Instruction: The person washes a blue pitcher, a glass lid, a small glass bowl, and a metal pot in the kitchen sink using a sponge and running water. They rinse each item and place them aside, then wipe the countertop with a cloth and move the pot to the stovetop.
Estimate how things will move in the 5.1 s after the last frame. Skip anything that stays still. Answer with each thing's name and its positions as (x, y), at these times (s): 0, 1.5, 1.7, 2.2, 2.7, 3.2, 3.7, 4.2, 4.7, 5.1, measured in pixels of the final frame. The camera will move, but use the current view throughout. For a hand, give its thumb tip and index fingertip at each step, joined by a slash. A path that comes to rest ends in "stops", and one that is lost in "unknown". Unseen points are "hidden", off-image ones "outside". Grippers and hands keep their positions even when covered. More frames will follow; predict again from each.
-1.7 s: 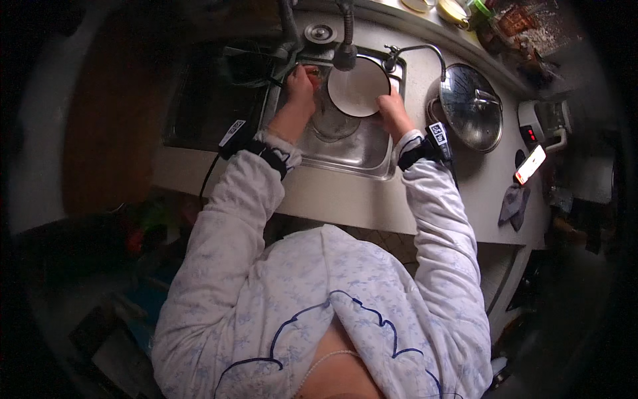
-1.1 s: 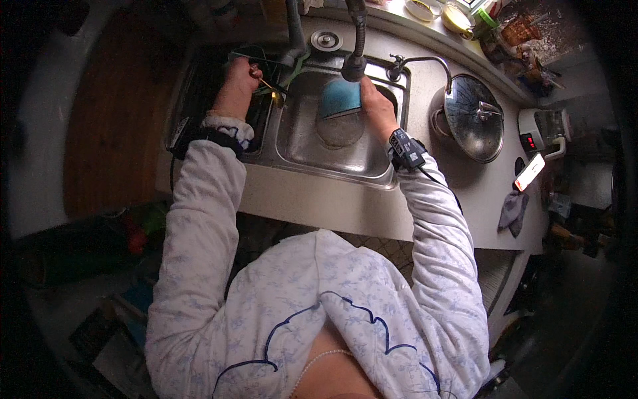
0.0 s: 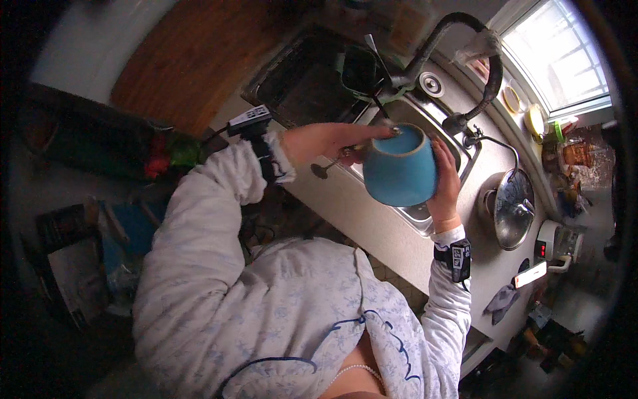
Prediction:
blue bowl with white interior: (400, 168) (351, 61) stops
gold spoon: (329, 166) hidden (387, 117) (401, 155) (393, 142) hidden hidden hidden hidden hidden
glass pot lid: (515, 207) (515, 207) (515, 207) (515, 207) (515, 207) (515, 207) (502, 176) (541, 208) (435, 143) (432, 130)
left hand: (390, 130)/(377, 151) (346, 63)/(341, 64) (386, 177)/(382, 167) (387, 211)/(382, 198) (363, 141)/(373, 137) (365, 83)/(364, 79) (377, 87)/(381, 78) (416, 118)/(420, 116) (417, 120)/(419, 129) (404, 57)/(404, 56)
right hand: (425, 165)/(436, 142) (419, 181)/(415, 176) (414, 158)/(401, 151) (406, 147)/(399, 148) (415, 144)/(402, 148) (417, 182)/(410, 183) (516, 185)/(525, 180) (545, 220)/(542, 214) (461, 172)/(450, 164) (445, 153)/(446, 146)

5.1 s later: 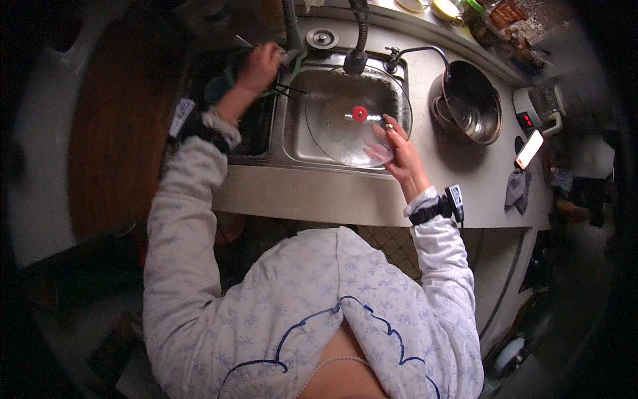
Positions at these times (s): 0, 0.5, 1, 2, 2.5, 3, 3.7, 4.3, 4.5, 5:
glass pot lid: (359, 115) (358, 98) (366, 104) (367, 105) (362, 109) (371, 137) (364, 114) (364, 119) (382, 119) (365, 89)
left hand: (278, 56)/(277, 54) (291, 81)/(292, 77) (331, 100)/(337, 98) (332, 106)/(337, 104) (325, 110)/(322, 99) (365, 158)/(360, 125) (322, 91)/(333, 101) (361, 100)/(361, 104) (397, 144)/(395, 130) (253, 77)/(257, 77)
right hand: (389, 129)/(385, 118) (387, 112)/(382, 101) (377, 127)/(376, 112) (374, 137)/(369, 120) (382, 128)/(378, 116) (392, 126)/(387, 124) (405, 117)/(402, 112) (399, 112)/(392, 113) (396, 113)/(389, 111) (390, 105)/(384, 98)

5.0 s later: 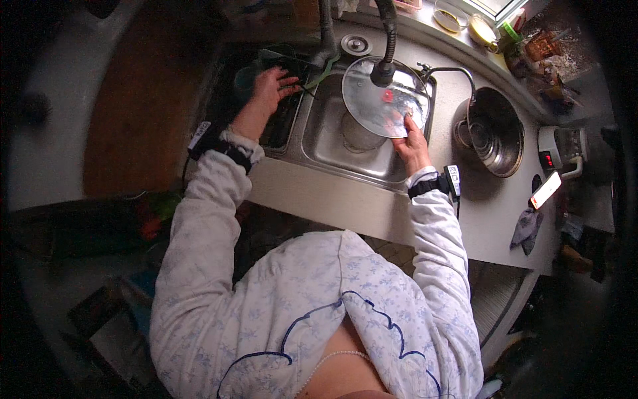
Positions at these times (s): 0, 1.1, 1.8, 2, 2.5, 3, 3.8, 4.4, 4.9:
glass pot lid: (386, 97) (396, 140) (226, 77) (224, 75) (222, 82) (220, 80) hidden hidden hidden
clear glass bowl: (363, 133) (363, 133) (363, 133) (363, 133) (363, 133) (363, 133) (363, 133) (372, 133) (384, 124)
metal pot: (489, 132) (489, 132) (489, 132) (489, 132) (489, 132) (486, 133) (469, 129) stops
left hand: (283, 67)/(288, 68) (318, 115)/(304, 72) (195, 83)/(199, 81) (201, 76)/(205, 74) (209, 71)/(208, 65) (209, 82)/(207, 67) (330, 131)/(331, 136) (339, 134)/(341, 135) (364, 134)/(366, 139)
right hand: (408, 117)/(404, 109) (404, 154)/(405, 131) (392, 169)/(380, 165) (433, 199)/(422, 193) (468, 216)/(460, 209) (496, 165)/(487, 166) (450, 222)/(446, 217) (408, 167)/(402, 167) (376, 139)/(375, 139)

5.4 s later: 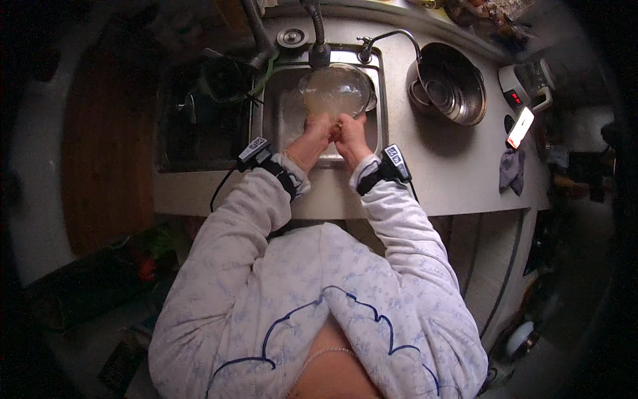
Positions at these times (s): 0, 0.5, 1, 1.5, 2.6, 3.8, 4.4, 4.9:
clear glass bowl: (335, 93) (340, 96) (346, 99) (340, 92) (320, 118) (323, 100) stops
metal pot: (448, 84) (448, 84) (448, 84) (448, 84) (448, 96) (400, 113) (393, 108) (392, 101)
left hand: (325, 109)/(325, 108) (329, 118)/(332, 117) (319, 106)/(315, 104) (313, 100)/(313, 70) (312, 102)/(304, 95) (373, 123)/(373, 116) (365, 118)/(380, 126) (358, 114)/(380, 118)
right hand: (344, 114)/(353, 103) (342, 117)/(358, 107) (364, 109)/(374, 77) (368, 102)/(357, 77) (464, 131)/(463, 135) (442, 105)/(442, 113) (413, 68)/(427, 86) (396, 56)/(391, 48)

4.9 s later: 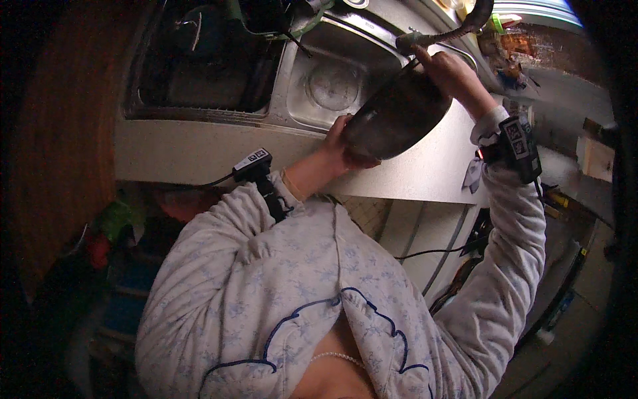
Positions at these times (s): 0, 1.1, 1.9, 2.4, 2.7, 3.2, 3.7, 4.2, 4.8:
metal pot: (399, 112) (364, 118) (167, 40) outside outside (163, 7) outside outside outside
left hand: (350, 116)/(374, 125) (324, 145)/(309, 116) (107, 69)/(113, 60) (89, 33)/(103, 19) (97, 19)/(111, 8) (91, 33)/(107, 20) (104, 89)/(101, 78) (103, 107)/(101, 97) (154, 58)/(155, 34)
right hand: (422, 63)/(416, 49) (418, 137)/(412, 135) (275, 26)/(263, 5) (362, 155)/(354, 146) (369, 170)/(361, 161) (367, 172)/(360, 167) (360, 192)/(354, 191) (355, 189)/(351, 191) (435, 196)/(435, 193)

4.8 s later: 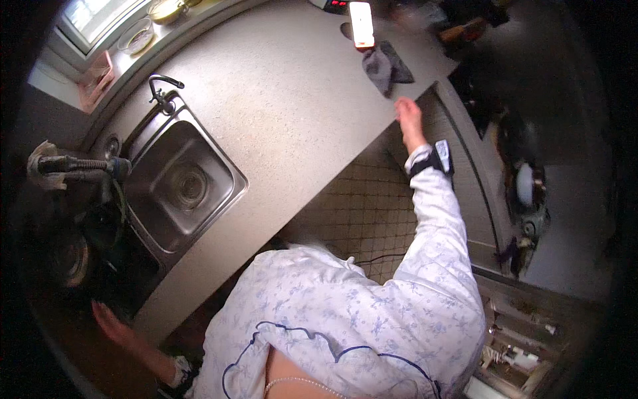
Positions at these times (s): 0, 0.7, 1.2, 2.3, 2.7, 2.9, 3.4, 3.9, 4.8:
clear glass bowl: (185, 186) (185, 186) (185, 186) (192, 181) (169, 168) (167, 171) (168, 170) (174, 159) (176, 164)
gray cloth: (385, 68) (289, 100) (241, 155) (267, 91) stops
left hand: (106, 311)/(94, 299) (151, 266)/(139, 257) (156, 202)/(151, 197) (184, 198)/(188, 199) (167, 190)/(171, 193) (166, 188)/(171, 192) (170, 188)/(173, 186) (179, 185)/(179, 185) (170, 190)/(165, 190)
right hand: (400, 102)/(397, 98) (286, 131)/(285, 107) (263, 186)/(252, 171) (232, 176)/(224, 155) (178, 181)/(189, 160) (177, 179)/(183, 155) (181, 185)/(184, 174) (187, 175)/(192, 161) (189, 179)/(191, 148)

